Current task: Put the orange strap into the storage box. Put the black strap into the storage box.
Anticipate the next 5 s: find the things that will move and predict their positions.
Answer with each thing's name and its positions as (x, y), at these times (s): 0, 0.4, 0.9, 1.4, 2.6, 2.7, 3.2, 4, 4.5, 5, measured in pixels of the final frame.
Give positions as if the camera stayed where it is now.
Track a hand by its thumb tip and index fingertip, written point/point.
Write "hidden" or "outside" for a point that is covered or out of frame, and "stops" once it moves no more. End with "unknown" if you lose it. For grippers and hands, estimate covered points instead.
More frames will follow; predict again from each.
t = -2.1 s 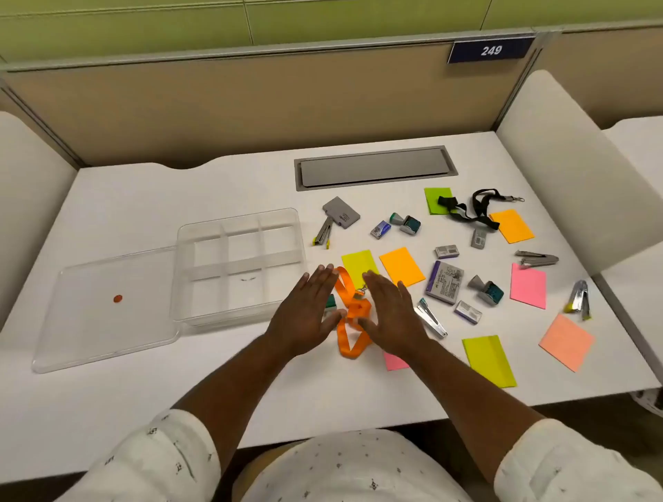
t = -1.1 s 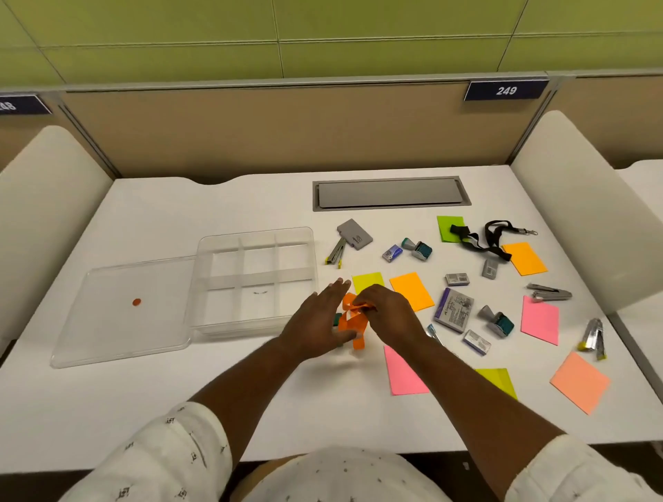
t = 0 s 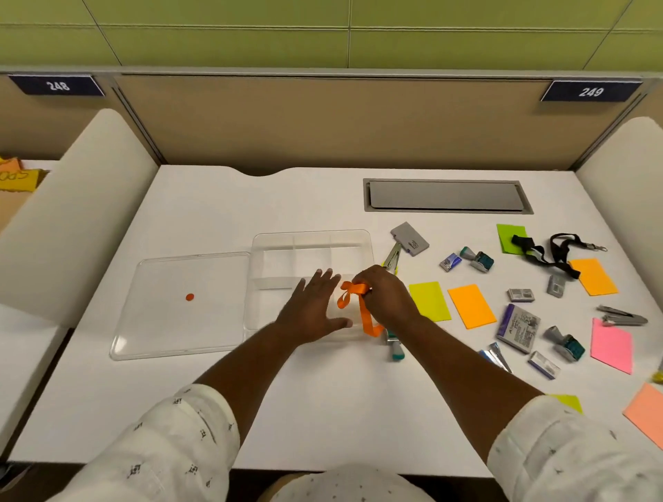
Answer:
orange lanyard strap: (360, 302) (347, 306) (361, 309) (361, 309) (351, 305) (357, 301) stops
left hand: (352, 321)/(337, 274) (354, 326)/(342, 275) (356, 330)/(347, 278) (359, 335)/(348, 280) (361, 327)/(351, 271) (368, 323)/(359, 266) (447, 315)/(438, 260) (555, 286)/(538, 249) (554, 266)/(545, 240) (557, 256)/(552, 238)
right hand: (364, 292)/(356, 283) (357, 308)/(348, 287) (376, 328)/(387, 293) (387, 318)/(385, 298) (361, 298)/(363, 279) (367, 299)/(375, 275) (454, 307)/(469, 280) (571, 283)/(580, 255) (562, 267)/(560, 236) (569, 246)/(556, 240)

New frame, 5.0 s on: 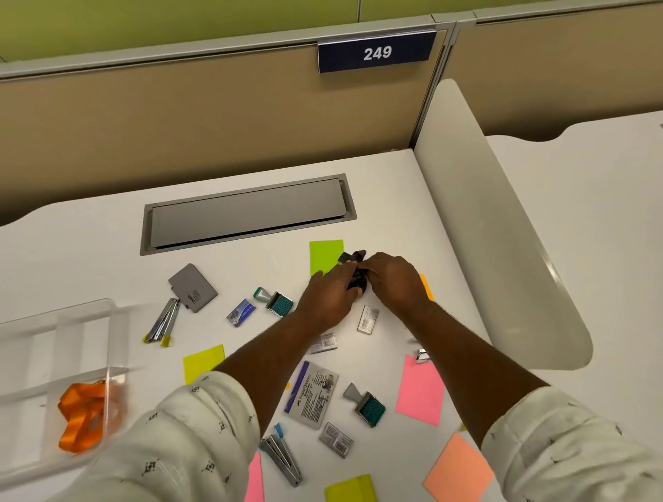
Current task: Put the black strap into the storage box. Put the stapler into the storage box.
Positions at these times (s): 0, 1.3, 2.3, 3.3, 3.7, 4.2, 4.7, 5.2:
black lanyard strap: (357, 270) (105, 363) (57, 426) (51, 426) stops
left hand: (356, 288)/(354, 262) (95, 369)/(94, 373) (40, 469)/(36, 388) (33, 475)/(31, 379) (124, 425)/(109, 343) (189, 356)/(172, 306) (167, 334)/(163, 299) (161, 344)/(164, 310)
right hand: (372, 270)/(359, 263) (105, 388)/(113, 336) (62, 429)/(72, 407) (43, 447)/(57, 399) (142, 399)/(160, 355) (225, 356)/(234, 323) (234, 342)/(240, 310) (229, 364)/(232, 332)

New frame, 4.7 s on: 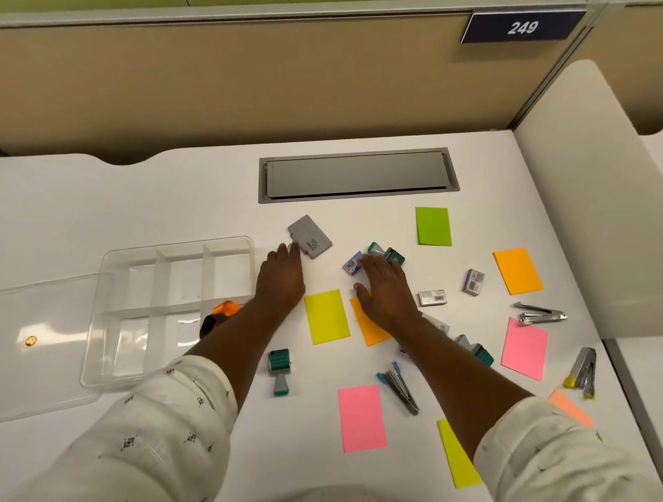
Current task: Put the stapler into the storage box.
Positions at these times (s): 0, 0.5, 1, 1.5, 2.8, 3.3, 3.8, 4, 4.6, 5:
silver stapler with yellow tips: (302, 260) (306, 261) (324, 316) (318, 355) (176, 320) (188, 349) (177, 339) stops
silver stapler with blue tips: (398, 388) (398, 388) (396, 387) (395, 386) (216, 330) (195, 320) (184, 322) (178, 329) (186, 334) (191, 338)
left hand: (295, 274)/(291, 242) (299, 280)/(299, 250) (319, 347)/(320, 314) (306, 393)/(312, 360) (154, 349)/(154, 326) (168, 339)/(159, 309) (159, 365)/(146, 304) (154, 367)/(147, 305) (183, 369)/(177, 295) (302, 359)/(287, 290)
right hand: (359, 286)/(363, 259) (360, 303)/(361, 276) (374, 367)/(379, 337) (398, 408)/(398, 381) (209, 349)/(203, 323) (184, 337)/(182, 312) (167, 336)/(179, 314) (163, 337)/(175, 314) (204, 350)/(233, 313) (311, 344)/(337, 309)

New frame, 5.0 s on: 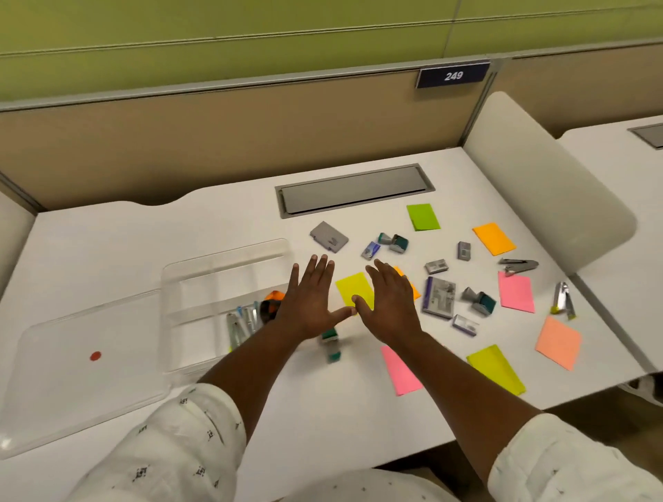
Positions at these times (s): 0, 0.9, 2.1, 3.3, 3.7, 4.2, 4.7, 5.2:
silver stapler with gray tips: (518, 266) (518, 266) (521, 263) (332, 278) (238, 305) (234, 307) (232, 328) (232, 328)
silver stapler with yellow tips: (562, 299) (562, 299) (556, 290) (371, 280) (300, 305) (285, 305) (261, 305) (241, 311)
left hand: (353, 306)/(329, 260) (510, 276)/(492, 246) (520, 262)/(511, 258) (330, 291)/(319, 286) (238, 318)/(224, 319) (233, 317)/(220, 317) (234, 319)/(215, 314) (230, 326)/(206, 297)
right hand: (356, 298)/(370, 269) (519, 285)/(531, 268) (560, 297)/(563, 284) (374, 295)/(372, 285) (303, 319)/(300, 309) (286, 317)/(282, 306) (263, 314)/(259, 304) (234, 317)/(236, 310)

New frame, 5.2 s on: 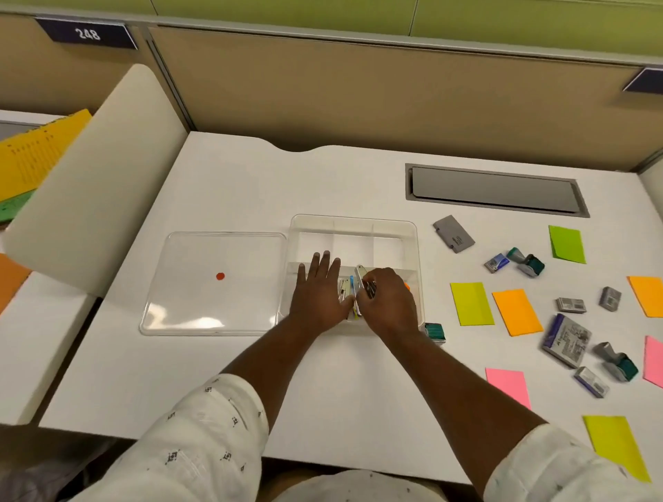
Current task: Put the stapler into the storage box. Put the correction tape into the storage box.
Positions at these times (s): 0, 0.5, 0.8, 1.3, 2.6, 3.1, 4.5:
teal and gray stamp-like correction tape: (526, 262) (526, 262) (526, 262) (526, 262) (526, 262) (524, 259) (524, 304)
left hand: (352, 295)/(335, 259) (342, 295)/(329, 257) (352, 296)/(342, 255) (382, 303)/(375, 258) (490, 305)/(479, 271) (498, 290)/(485, 262) (525, 305)/(518, 297)
right hand: (364, 289)/(366, 283) (351, 286)/(360, 275) (358, 289)/(377, 264) (402, 307)/(427, 282) (515, 304)/(530, 284) (529, 278)/(541, 259) (547, 320)/(561, 295)

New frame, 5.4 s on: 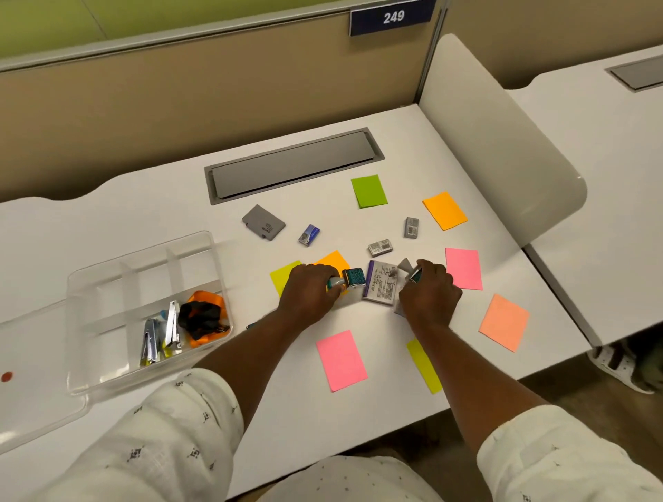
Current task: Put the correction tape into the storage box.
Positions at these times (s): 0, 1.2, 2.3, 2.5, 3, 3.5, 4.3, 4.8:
teal and gray stamp-like correction tape: (348, 278) (183, 263) (179, 268) stops
teal and gray stamp-like correction tape: (412, 272) (222, 263) (202, 249) (200, 262) stops
teal and gray stamp-like correction tape: (264, 345) (264, 345) (264, 345) (264, 345) (264, 345) (261, 334) (259, 309) (212, 284)
left hand: (341, 283)/(337, 279) (174, 273)/(172, 262) (176, 271)/(167, 242) (172, 272)/(163, 242) (185, 299)/(176, 263) (234, 334)/(229, 297) (248, 322)/(243, 292) (207, 299)/(193, 277)
right hand: (417, 288)/(421, 266) (205, 271)/(219, 254) (185, 256)/(201, 237) (183, 261)/(200, 240) (242, 295)/(246, 271) (248, 348)/(265, 319) (257, 317)/(256, 292) (236, 298)/(233, 270)

